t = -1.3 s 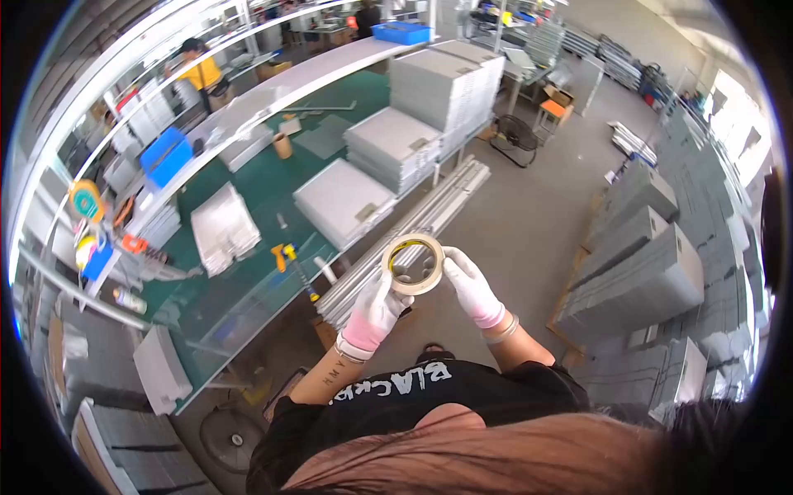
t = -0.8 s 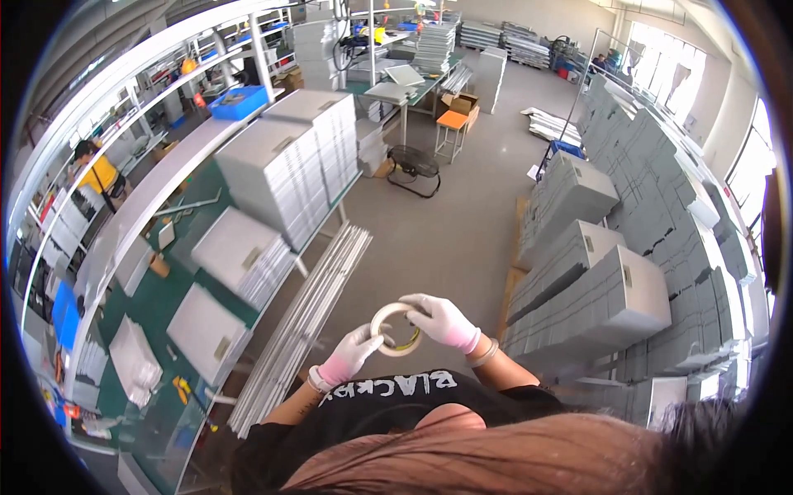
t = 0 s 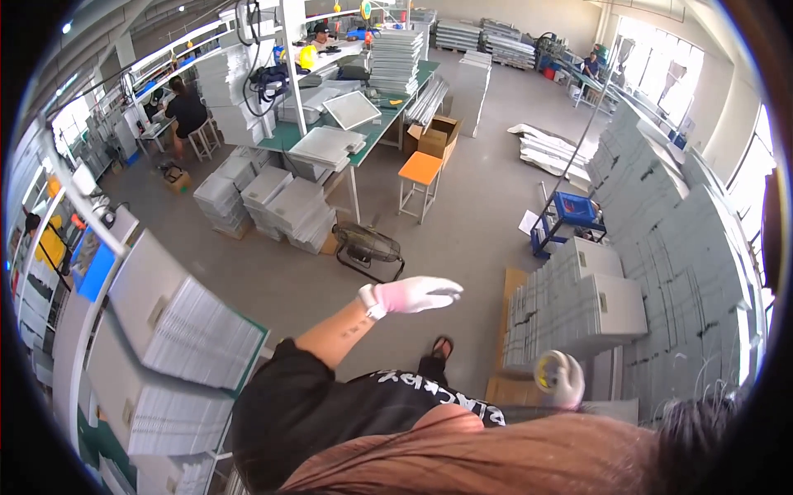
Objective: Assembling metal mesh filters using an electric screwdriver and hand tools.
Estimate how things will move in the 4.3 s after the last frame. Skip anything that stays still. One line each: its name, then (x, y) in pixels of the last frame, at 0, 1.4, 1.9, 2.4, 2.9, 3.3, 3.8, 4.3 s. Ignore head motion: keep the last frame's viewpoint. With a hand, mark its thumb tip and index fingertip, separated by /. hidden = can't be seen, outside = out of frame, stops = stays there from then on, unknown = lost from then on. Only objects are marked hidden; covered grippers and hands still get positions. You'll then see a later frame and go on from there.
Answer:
roll of masking tape: (550, 372) (397, 93) (389, 95) (381, 97) stops
gray screw feeder box: hidden (354, 69) (350, 69) (360, 78) (380, 107) (387, 107) stops
orange electric screwdriver: hidden (361, 44) (361, 44) (361, 44) (378, 77) stops
left hand: (449, 301)/(460, 290) (329, 136)/(324, 137) (363, 64)/(344, 56) (372, 71)/(364, 66) (388, 96)/(382, 92) (396, 99)/(386, 93) stops
right hand: (561, 369)/(566, 357) (400, 97)/(395, 94) (377, 115)/(377, 115) (378, 66)/(377, 56) (379, 85)/(370, 80) (382, 84)/(372, 81) stops

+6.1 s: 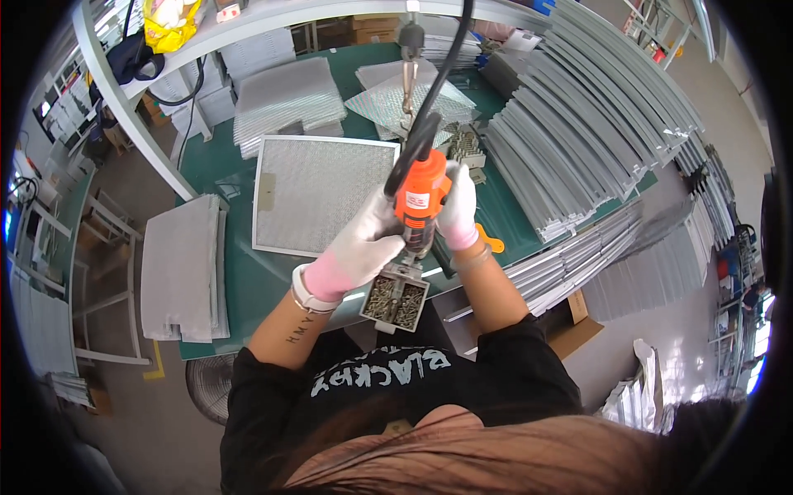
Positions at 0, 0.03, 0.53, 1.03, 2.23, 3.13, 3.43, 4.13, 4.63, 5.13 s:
gray screw feeder box: (395, 301) (400, 302) (406, 295) (379, 296) (395, 292) (391, 296) stops
orange electric screwdriver: (420, 198) (424, 198) (412, 173) (378, 177) (388, 186) (383, 192) stops
gray-handled manual screwdriver: (453, 198) (453, 198) (453, 198) (472, 169) (484, 317) (496, 324) (476, 315) (487, 325) (472, 325) (492, 313)
left hand: (412, 252)/(425, 175) (413, 252)/(428, 174) (406, 234)/(430, 176) (403, 219)/(397, 192) (394, 223)/(392, 198) (392, 231)/(388, 206) stops
right hand: (458, 168)/(431, 177) (449, 164)/(431, 171) (444, 164)/(446, 153) (465, 174)/(479, 162) (463, 341)/(498, 293) (497, 355)/(534, 302) (466, 346)/(497, 294) (484, 356)/(520, 305) (462, 360)/(495, 307) (489, 342)/(530, 282)

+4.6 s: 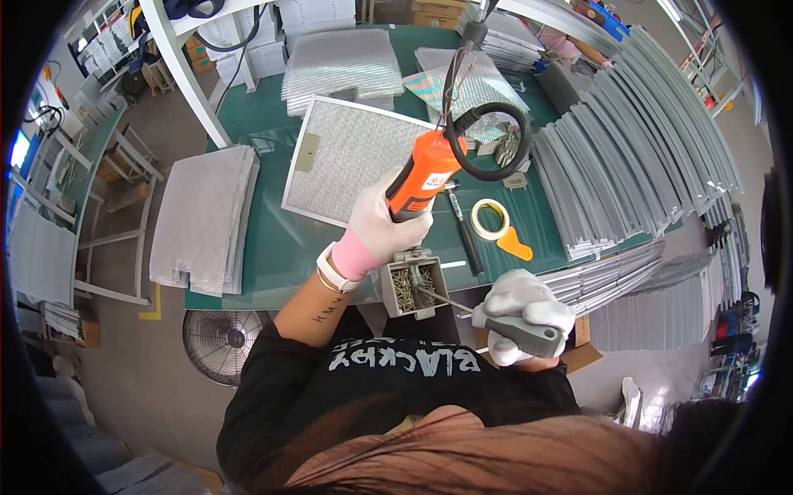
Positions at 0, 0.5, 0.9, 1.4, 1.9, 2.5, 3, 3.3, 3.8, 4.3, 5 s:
gray screw feeder box: (414, 286) (415, 286) (415, 295) (413, 300) (416, 300) (422, 307) (415, 303) (418, 306) (417, 304) (415, 315) (416, 317)
orange electric screwdriver: (423, 178) (426, 176) (431, 186) (429, 186) (429, 187) (434, 193) (424, 187) (434, 194) (429, 190) (433, 199) (429, 209)
gray-handled manual screwdriver: (506, 325) (528, 317) (514, 298) (517, 301) (508, 344) (509, 247) (507, 329) (508, 261) (518, 305) (501, 238) (469, 257)
left hand: (426, 216)/(427, 191) (428, 218)/(429, 193) (431, 225)/(433, 195) (429, 230)/(430, 203) (427, 230)/(427, 204) (431, 237)/(433, 203) (426, 233)/(429, 199) (429, 234)/(433, 199) (427, 235)/(429, 201) (433, 243)/(437, 207) (431, 244)/(432, 213)
right hand: (485, 359)/(530, 311) (515, 345)/(565, 292) (485, 308)/(512, 267) (504, 331)/(536, 270) (477, 366)/(526, 335) (498, 244)/(502, 216) (488, 364)/(534, 315) (493, 267)/(504, 234) (510, 332)/(535, 274) (503, 228)/(496, 212) (433, 284)/(447, 229)

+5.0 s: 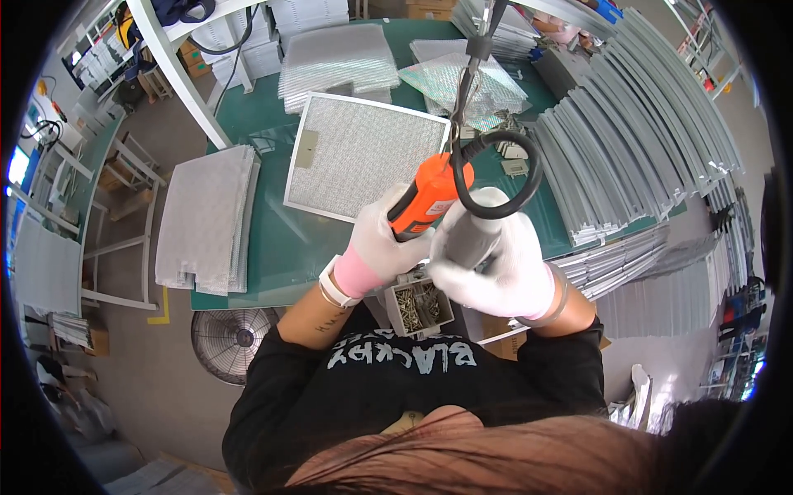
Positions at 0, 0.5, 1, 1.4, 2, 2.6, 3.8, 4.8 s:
gray screw feeder box: (419, 307) (410, 322) (411, 337) (415, 345) (419, 350) (419, 348) (415, 348) (410, 332)
orange electric screwdriver: (426, 198) (413, 219) (421, 234) (425, 236) (438, 257) (433, 255) (426, 255) (405, 235)
gray-handled manual screwdriver: (467, 243) (476, 381) (480, 293) (457, 302) (465, 396) (535, 385) (459, 363) (502, 290)
left hand: (430, 232)/(430, 201) (421, 256)/(421, 230) (425, 268)/(429, 229) (446, 279)/(446, 230) (437, 288)/(445, 257) (432, 287)/(441, 256) (430, 286)/(434, 258) (414, 265)/(416, 238)
right hand: (433, 272)/(443, 215) (451, 392)/(496, 370) (445, 315)/(462, 269) (425, 308)/(435, 291) (435, 391)/(444, 377) (508, 392)/(562, 360) (459, 347)/(477, 314) (482, 282)/(492, 262)

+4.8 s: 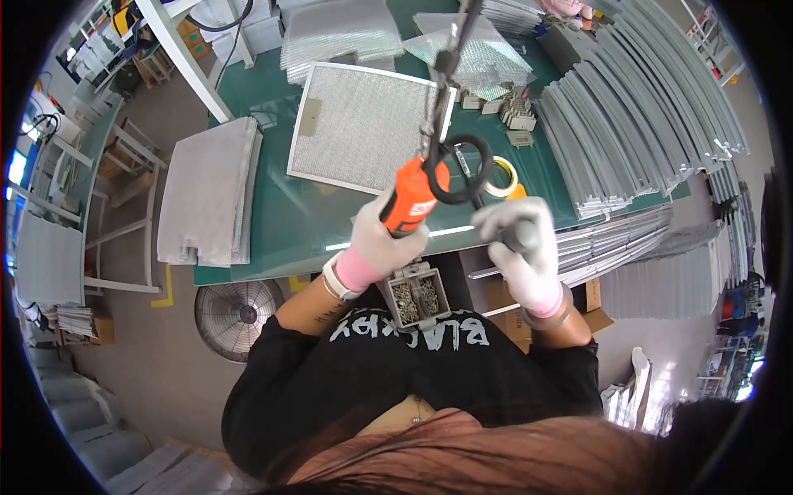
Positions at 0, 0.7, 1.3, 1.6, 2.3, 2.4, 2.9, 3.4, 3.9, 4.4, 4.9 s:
gray screw feeder box: (418, 298) (431, 267) (436, 264) (433, 264) (387, 269) (387, 271) (397, 226) (394, 228) (402, 228) (394, 222) (380, 211)
orange electric screwdriver: (413, 198) (426, 186) (431, 178) (446, 191) (420, 161) (421, 161) (495, 123) (495, 133) (493, 167) (499, 129) (476, 110)
gray-handled manual screwdriver: (522, 235) (464, 250) (476, 254) (469, 251) (445, 197) stops
left hand: (422, 229)/(424, 201) (429, 202)/(428, 178) (434, 198)/(425, 177) (435, 202)/(426, 180) (427, 204)/(427, 187) (430, 212)/(431, 189) (386, 275)/(363, 174) (425, 257)/(385, 201) (427, 261)/(391, 189) (420, 251)/(384, 196) (408, 239)/(366, 188)
right hand: (492, 245)/(502, 224) (443, 276)/(433, 254) (448, 276)/(446, 261) (446, 271)/(445, 251) (467, 184)/(475, 162) (458, 160)/(464, 130) (490, 132)/(461, 83) (462, 159)/(463, 112) (452, 196)/(463, 157) (470, 166)/(463, 108) (457, 166)/(434, 107)

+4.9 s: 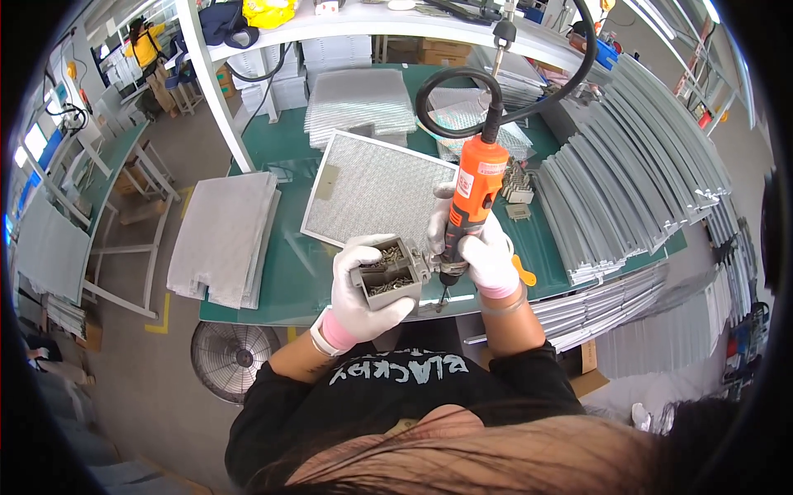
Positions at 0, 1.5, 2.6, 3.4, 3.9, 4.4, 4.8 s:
gray screw feeder box: (388, 273) (398, 250) (376, 300) (387, 336) (398, 342) (395, 333) (386, 318)
orange electric screwdriver: (473, 192) (490, 163) (497, 60) stops
left hand: (410, 300)/(378, 253) (415, 275)/(387, 231) (395, 320)/(365, 282) (404, 351)/(378, 319) (410, 355)/(387, 324) (407, 366)/(384, 301) (407, 343)/(378, 286)
right hand: (456, 239)/(439, 186) (446, 225)/(453, 195) (428, 275)/(427, 227) (411, 332)/(396, 316) (406, 343)/(398, 326) (417, 323)/(406, 307) (415, 313)/(403, 289)

